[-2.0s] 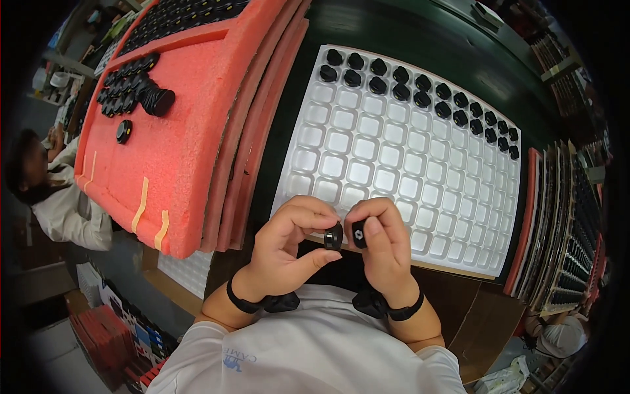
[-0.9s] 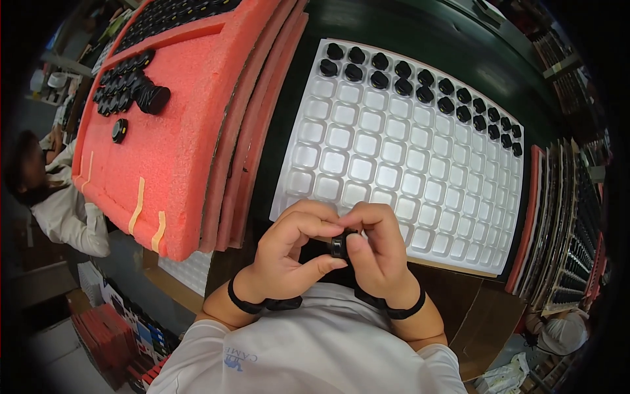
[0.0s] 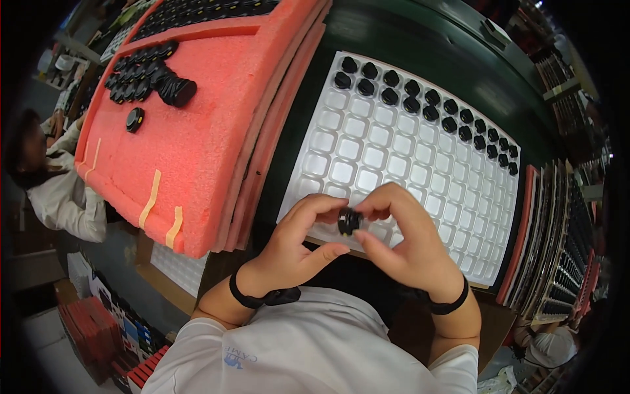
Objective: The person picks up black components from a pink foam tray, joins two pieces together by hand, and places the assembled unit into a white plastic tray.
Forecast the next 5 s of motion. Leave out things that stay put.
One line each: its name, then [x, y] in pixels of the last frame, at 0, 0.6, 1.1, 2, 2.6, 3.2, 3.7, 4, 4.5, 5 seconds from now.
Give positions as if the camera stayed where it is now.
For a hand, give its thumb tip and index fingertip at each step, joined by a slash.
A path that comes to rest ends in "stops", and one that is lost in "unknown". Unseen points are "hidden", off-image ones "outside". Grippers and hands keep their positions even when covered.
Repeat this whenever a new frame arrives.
round black body: [345, 222] [339, 96] stops
black oval logo cap: [353, 221] [343, 93] [337, 98] stops
round black body: [135, 120] [135, 120] [135, 120] [138, 121] [225, 299] [324, 214] [329, 234] [336, 237] [330, 238] [333, 247]
black oval logo cap: hidden hidden hidden [185, 97] [203, 125] [385, 215] [342, 232] [347, 235] [367, 237] [350, 241]
left hand: [347, 250]/[342, 207] [334, 244]/[335, 223] [338, 245]/[338, 222] [128, 127]/[126, 119] [214, 316]/[205, 309] [323, 229]/[334, 194] [332, 251]/[332, 217] [338, 256]/[337, 220] [334, 258]/[328, 216] [336, 266]/[331, 227]
right hand: [363, 234]/[363, 210] [343, 97]/[349, 86] [331, 61]/[334, 49] [210, 95]/[199, 88] [221, 124]/[210, 112] [385, 218]/[382, 202] [352, 231]/[347, 214] [355, 229]/[348, 214] [370, 228]/[362, 217] [358, 224]/[348, 219]

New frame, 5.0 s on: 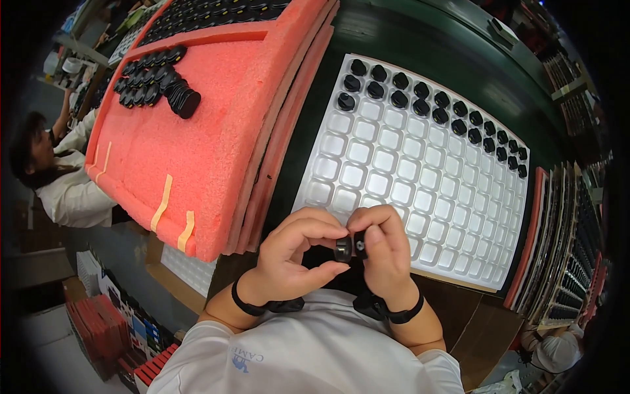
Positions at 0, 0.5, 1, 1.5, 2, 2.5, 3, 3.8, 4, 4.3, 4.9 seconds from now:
round black body: [343, 249] [328, 259] [333, 250] [342, 259] [340, 259] [335, 253] [341, 229] [373, 112] [376, 112] [375, 109] hidden
black oval logo cap: [359, 244] [385, 241] [385, 244] [357, 255] [359, 252] [350, 251] [350, 228] [371, 107] [373, 108] [369, 105] hidden
left hand: [344, 269]/[340, 230] [327, 278]/[334, 238] [337, 272]/[334, 230] [343, 277]/[341, 239] [342, 275]/[340, 237] [340, 273]/[335, 232] [344, 255]/[340, 211] [345, 243]/[348, 218] [347, 244]/[349, 220] [346, 245]/[348, 220] [258, 336]/[268, 308]
right hand: [367, 227]/[357, 222] [416, 224]/[378, 228] [408, 244]/[373, 233] [367, 249]/[356, 232] [374, 240]/[359, 228] [360, 264]/[356, 225] [357, 239]/[356, 214] [374, 112]/[382, 103] [375, 114]/[383, 106] [375, 108]/[381, 97] [209, 105]/[191, 92]

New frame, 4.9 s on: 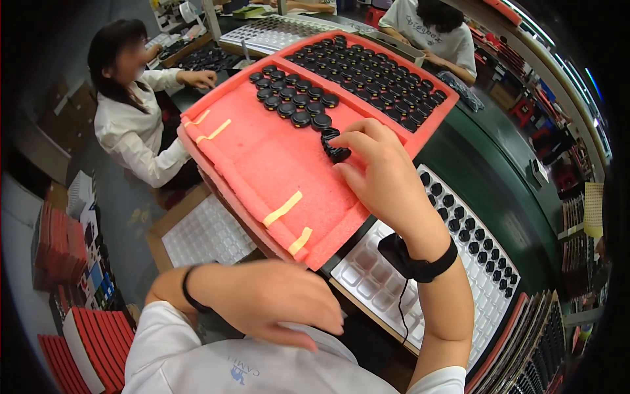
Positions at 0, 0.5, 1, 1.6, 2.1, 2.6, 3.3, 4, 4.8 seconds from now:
round black body: [256, 77] [253, 75] [254, 71] [250, 88] [347, 306] [377, 299] [380, 303] [382, 306] [383, 300]
black oval logo cap: [341, 155] [340, 155] [342, 154] [352, 172] [410, 292] [409, 310] [402, 306] [392, 307] [389, 302]
left hand: [317, 340]/[340, 319] [247, 81]/[250, 76] [251, 75]/[251, 69] [257, 94]/[254, 83] [341, 319]/[353, 283] [369, 312]/[382, 287] [371, 320]/[385, 290] [372, 321]/[386, 293] [378, 317]/[385, 285]
right hand: [349, 163]/[346, 146] [343, 163]/[344, 152] [343, 164]/[353, 154] [352, 180]/[353, 161] [400, 301]/[402, 271] [402, 317]/[404, 297] [397, 303]/[398, 291] [389, 306]/[397, 292] [381, 314]/[396, 295]

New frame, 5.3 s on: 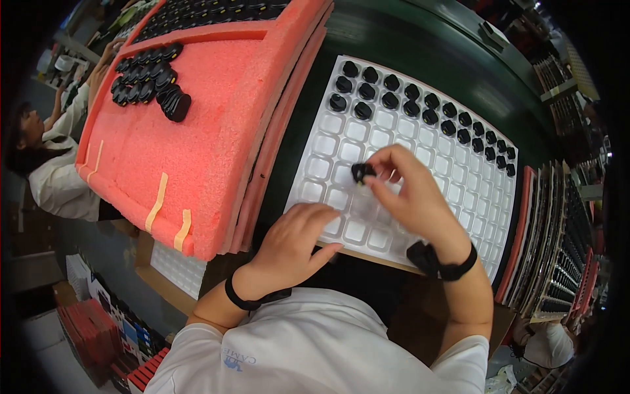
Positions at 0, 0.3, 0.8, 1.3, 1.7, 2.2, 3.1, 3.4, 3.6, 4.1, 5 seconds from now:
round black body: [360, 173] [387, 120] [382, 119] stops
black oval logo cap: [368, 170] [390, 118] [381, 117] stops
stack of black oval caps: [173, 103] [173, 103] [173, 103] [173, 103] [173, 103] [174, 103] [174, 102] [175, 103] [177, 103] [186, 110] [204, 129]
cluster of round black bodies: [145, 75] [145, 75] [145, 75] [145, 75] [145, 75] [145, 75] [155, 79] [152, 82] [149, 92] [146, 108] [148, 136]
left hand: [338, 246]/[337, 213] [331, 250]/[332, 228] [333, 251]/[335, 228] [339, 255]/[338, 231] [250, 325]/[254, 301] [97, 74]/[102, 67] [138, 83]/[138, 65] [136, 102]/[135, 81] [135, 126]/[137, 98] [149, 89]/[162, 47] [95, 148]/[105, 115]
right hand: [371, 185]/[374, 166] [390, 124]/[397, 115] [397, 118]/[404, 105] [272, 218]/[259, 193] [185, 132]/[159, 103] [189, 135]/[171, 101] [184, 142]/[161, 94] [185, 142]/[162, 95] [185, 142]/[163, 93] [201, 125]/[185, 89] [205, 146]/[184, 102]

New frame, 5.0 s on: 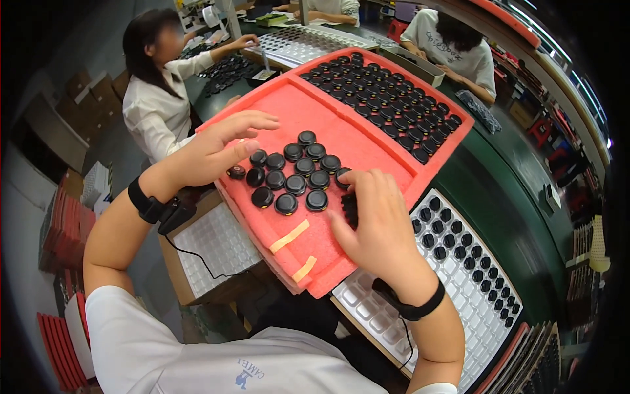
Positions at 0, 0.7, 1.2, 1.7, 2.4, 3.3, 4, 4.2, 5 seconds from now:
round black body: [236, 172] [223, 176] [278, 305] [296, 286] [279, 282] [342, 329] [387, 328] [392, 333] [374, 331]
black oval logo cap: hidden hidden hidden [356, 238] [353, 223] [397, 321] [405, 341] [400, 335] [408, 343]
stack of black oval caps: [350, 208] [348, 213] [353, 244] [345, 234] [348, 218] [329, 219] stops
left hand: [257, 149]/[275, 130] [223, 189]/[224, 176] [280, 314]/[282, 294] [285, 302]/[302, 269] [273, 297]/[288, 261] [330, 345]/[357, 319] [381, 342]/[398, 319] [386, 345]/[401, 323] [384, 323]/[390, 332]
right hand: [341, 217]/[349, 182] [362, 237]/[361, 215] [366, 246]/[362, 230] [359, 243]/[358, 232] [349, 229]/[356, 219] [388, 328]/[403, 307] [413, 344]/[405, 326] [412, 343]/[409, 325] [423, 344]/[413, 330]

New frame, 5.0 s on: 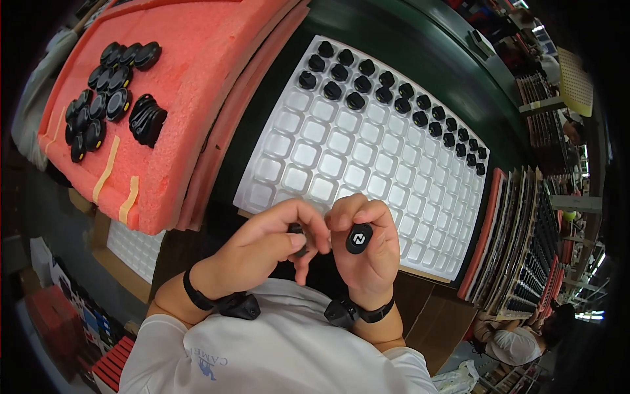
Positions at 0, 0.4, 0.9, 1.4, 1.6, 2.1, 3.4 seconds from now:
round black body: [297, 239] [300, 251] [304, 264] [306, 262] [309, 258] [315, 250] [316, 235]
black oval logo cap: [358, 238] [337, 247] [339, 250] [337, 245] [334, 239] [354, 222] [327, 232]
left hand: [301, 224]/[324, 230] [331, 241]/[334, 266] [338, 263]/[339, 276] [338, 259]/[340, 272] [333, 258]/[335, 269] [321, 268]/[338, 246] [311, 250]/[312, 217]
right hand: [382, 233]/[357, 216] [356, 249]/[335, 231] [362, 246]/[340, 235] [356, 246]/[339, 230] [351, 245]/[334, 229] [380, 214]/[350, 206] [339, 229]/[329, 209]

